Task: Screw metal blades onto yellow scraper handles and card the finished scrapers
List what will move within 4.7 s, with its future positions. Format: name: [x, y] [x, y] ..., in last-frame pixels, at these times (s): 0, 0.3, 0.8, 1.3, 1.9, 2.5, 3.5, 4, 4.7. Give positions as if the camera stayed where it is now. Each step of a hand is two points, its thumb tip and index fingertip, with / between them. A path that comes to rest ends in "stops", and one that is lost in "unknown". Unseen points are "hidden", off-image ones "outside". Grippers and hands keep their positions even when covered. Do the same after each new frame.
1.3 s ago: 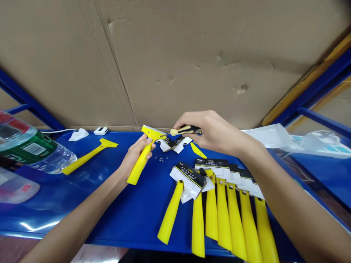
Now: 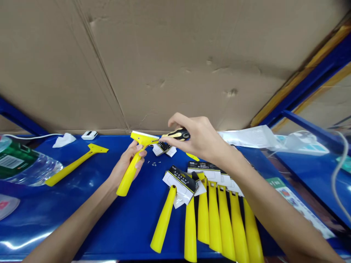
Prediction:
black and yellow screwdriver: [173, 136] [172, 132] [168, 133] [169, 127] [169, 129] [165, 133] [169, 135] stops
right hand: [166, 139]/[170, 130] [166, 137]/[164, 128] [164, 139]/[160, 134] [166, 133]/[163, 125] [165, 136]/[166, 123] [164, 138]/[162, 133] [164, 138]/[167, 134] [164, 139]/[168, 133] [164, 140]/[167, 137]

